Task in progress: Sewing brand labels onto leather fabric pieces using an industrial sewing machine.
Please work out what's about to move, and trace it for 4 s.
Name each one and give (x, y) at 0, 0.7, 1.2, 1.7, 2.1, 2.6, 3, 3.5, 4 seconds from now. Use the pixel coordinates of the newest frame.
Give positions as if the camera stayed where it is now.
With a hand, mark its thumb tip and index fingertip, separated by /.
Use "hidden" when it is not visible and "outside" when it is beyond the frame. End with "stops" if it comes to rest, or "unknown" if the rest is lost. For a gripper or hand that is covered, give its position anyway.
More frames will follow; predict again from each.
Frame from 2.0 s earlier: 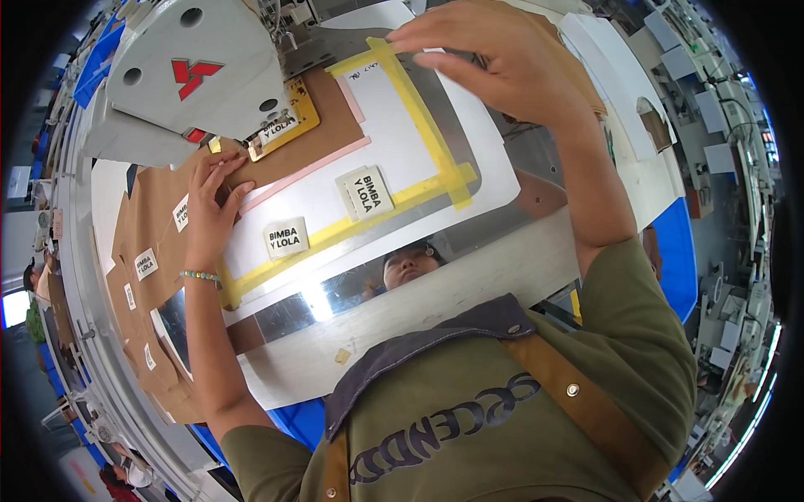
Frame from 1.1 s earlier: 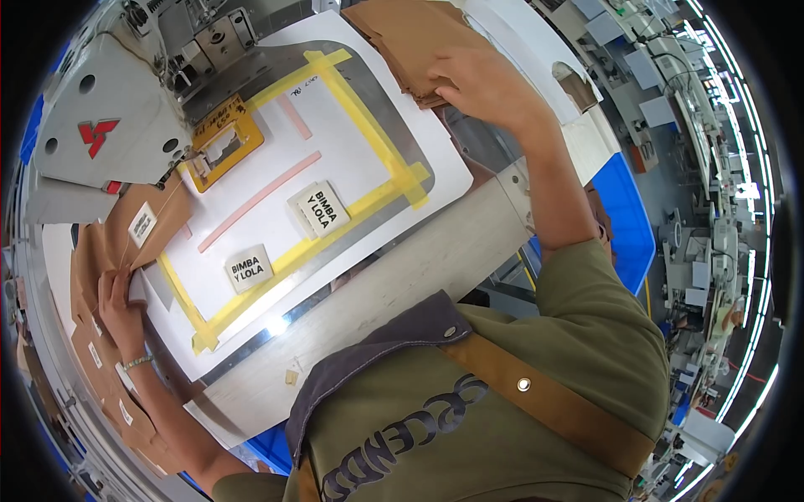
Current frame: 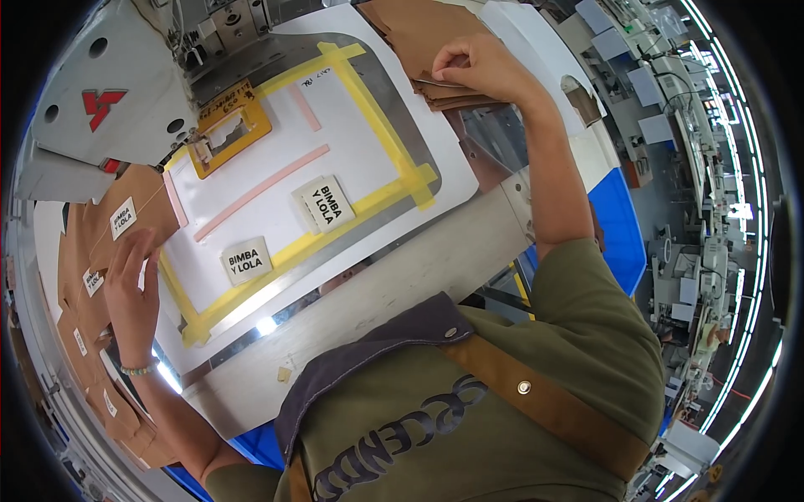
brown leather piece: (425, 34) (427, 38) (428, 41) (430, 40) (440, 19) (344, 75) (252, 132) (229, 152) (229, 152)
left hand: (149, 253)/(149, 230) (157, 260)/(158, 236) (156, 261)/(156, 237) (154, 260)/(155, 238) (154, 256)/(155, 233) (222, 227)/(223, 205) (228, 234)/(222, 183) (213, 234)/(206, 188) (211, 255)/(199, 211)
right hand: (443, 74)/(443, 72) (442, 81)/(433, 76) (437, 89)/(436, 84) (435, 83)/(434, 79) (488, 20)/(480, 15) (319, 148)/(312, 148) (269, 199)/(254, 196) (343, 169)/(314, 135) (335, 177)/(306, 135)

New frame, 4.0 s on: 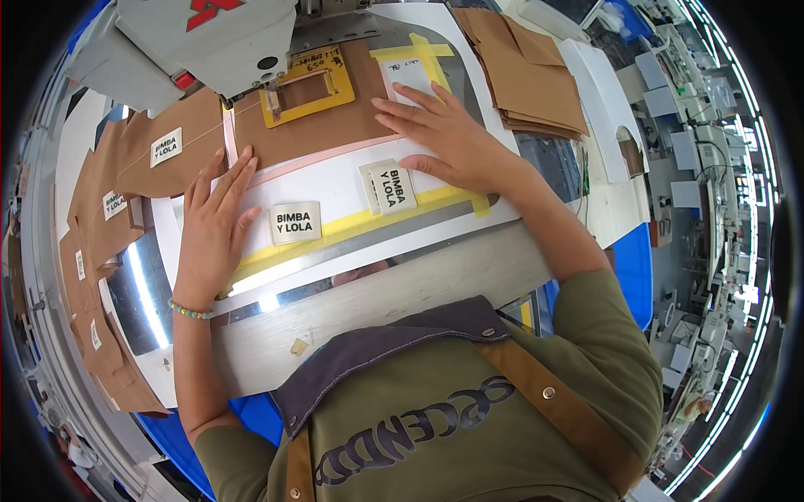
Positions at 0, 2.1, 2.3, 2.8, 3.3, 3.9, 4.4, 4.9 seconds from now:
white BIMBA Y LOLA label: (392, 188) (392, 188) (392, 188) (395, 179) (308, 159) (290, 101) (302, 96) (296, 97)
left hand: (253, 208)/(253, 160) (249, 213)/(249, 166) (247, 213)/(247, 165) (243, 207)/(245, 157) (298, 164)/(300, 149) (252, 134)/(256, 114) (289, 151)/(290, 106) (282, 146)/(285, 110)
right hand: (400, 164)/(381, 117) (406, 163)/(385, 127) (405, 163)/(384, 127) (407, 175)/(405, 163) (336, 168)/(326, 149) (327, 105)/(326, 102) (348, 110)/(333, 101) (331, 108)/(309, 102)

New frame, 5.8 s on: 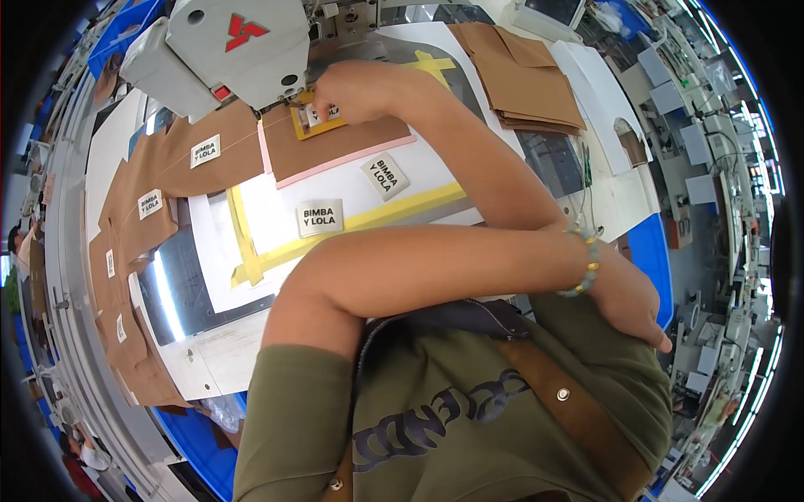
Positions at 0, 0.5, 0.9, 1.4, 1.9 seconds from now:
left hand: (662, 342)/(631, 334) (654, 372)/(632, 364) (653, 382)/(632, 379) (390, 171)/(389, 164) (282, 152)/(291, 128)
right hand: (355, 107)/(324, 119) (351, 101)/(318, 108) (348, 103)/(321, 108) (409, 106)/(396, 94) (419, 88)/(411, 81)

